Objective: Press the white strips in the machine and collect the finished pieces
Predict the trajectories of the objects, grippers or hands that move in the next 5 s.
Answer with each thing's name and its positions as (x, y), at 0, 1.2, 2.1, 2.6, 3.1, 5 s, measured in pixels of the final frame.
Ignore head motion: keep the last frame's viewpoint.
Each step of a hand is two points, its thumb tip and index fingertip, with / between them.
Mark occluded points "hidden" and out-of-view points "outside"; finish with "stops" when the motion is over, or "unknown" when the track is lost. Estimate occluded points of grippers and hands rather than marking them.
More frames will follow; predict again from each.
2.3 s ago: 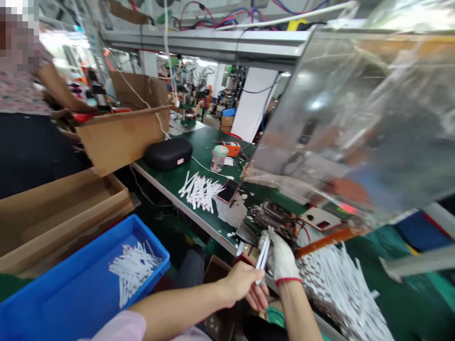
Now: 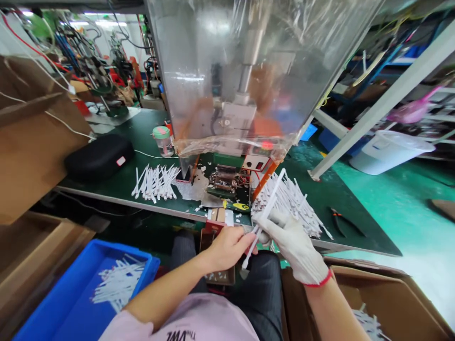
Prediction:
pair of white strips: (264, 218) (225, 212) (224, 209) (224, 211) (225, 210) (144, 183)
left hand: (257, 234)/(255, 252) (229, 234)/(231, 241) (228, 227)/(231, 239) (227, 221)/(231, 239) (228, 220)/(232, 238) (149, 205)/(152, 214)

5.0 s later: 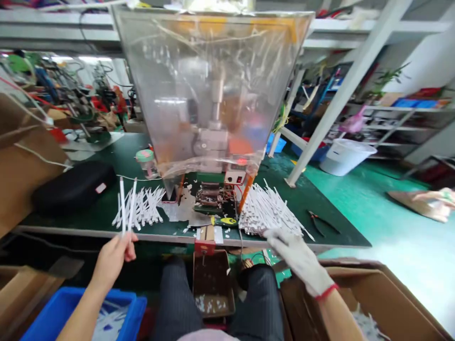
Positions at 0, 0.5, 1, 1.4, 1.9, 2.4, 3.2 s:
pair of white strips: hidden hidden hidden (268, 198) (237, 217) (228, 218) (213, 226)
left hand: (133, 232)/(136, 241) (140, 215)/(136, 219) (146, 234)/(146, 234) (232, 250)/(234, 249) (230, 251)/(236, 259) (228, 252)/(230, 258) (218, 245)/(221, 260)
right hand: (269, 237)/(269, 239) (276, 203)/(280, 207) unknown

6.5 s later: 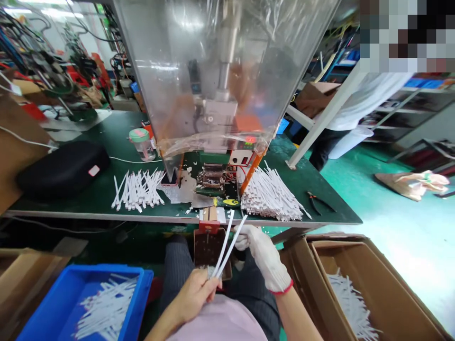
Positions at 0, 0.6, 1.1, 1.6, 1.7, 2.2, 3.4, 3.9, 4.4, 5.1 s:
pair of white strips: (227, 247) (235, 246) (218, 248) (228, 253) (228, 252) (230, 245) (215, 208) stops
left hand: (218, 275)/(219, 293) (221, 277)/(219, 300) (211, 280)/(214, 298) (217, 281)/(218, 298) (218, 279)/(218, 297) (220, 273)/(221, 291) (220, 226)/(224, 243) stops
right hand: (244, 226)/(238, 233) (262, 215)/(259, 220) (280, 219)/(274, 235) (248, 229)/(241, 237) (248, 229)/(239, 236) (240, 226)/(230, 233) (211, 196)/(211, 202) (211, 195)/(212, 202) (212, 193)/(212, 202) (212, 192)/(211, 200)

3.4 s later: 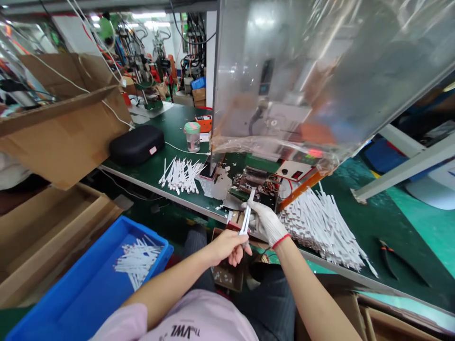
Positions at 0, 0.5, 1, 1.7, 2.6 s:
pair of white strips: (247, 214) (248, 214) (247, 215) (247, 216) (249, 224)
left hand: (251, 235)/(249, 254) (251, 233)/(250, 254) (251, 234)/(251, 255) (250, 233)/(251, 254) (249, 246)/(248, 263)

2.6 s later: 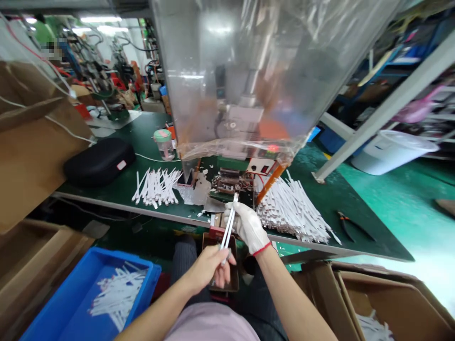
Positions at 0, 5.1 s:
left hand: (232, 247)/(234, 264) (231, 266)/(232, 273)
right hand: (231, 203)/(228, 207) (227, 240)/(225, 244)

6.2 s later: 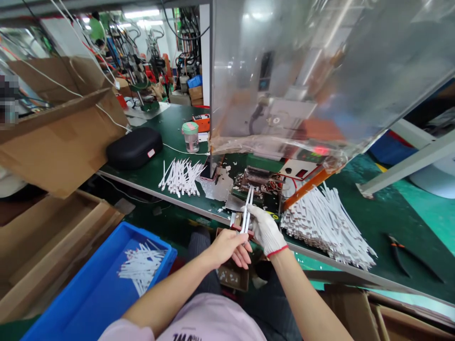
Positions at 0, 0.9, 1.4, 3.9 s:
left hand: (252, 232)/(249, 250) (253, 227)/(254, 248) (254, 230)/(254, 249) (180, 195)/(176, 198)
right hand: (246, 205)/(244, 208) (250, 190)/(244, 194) unknown

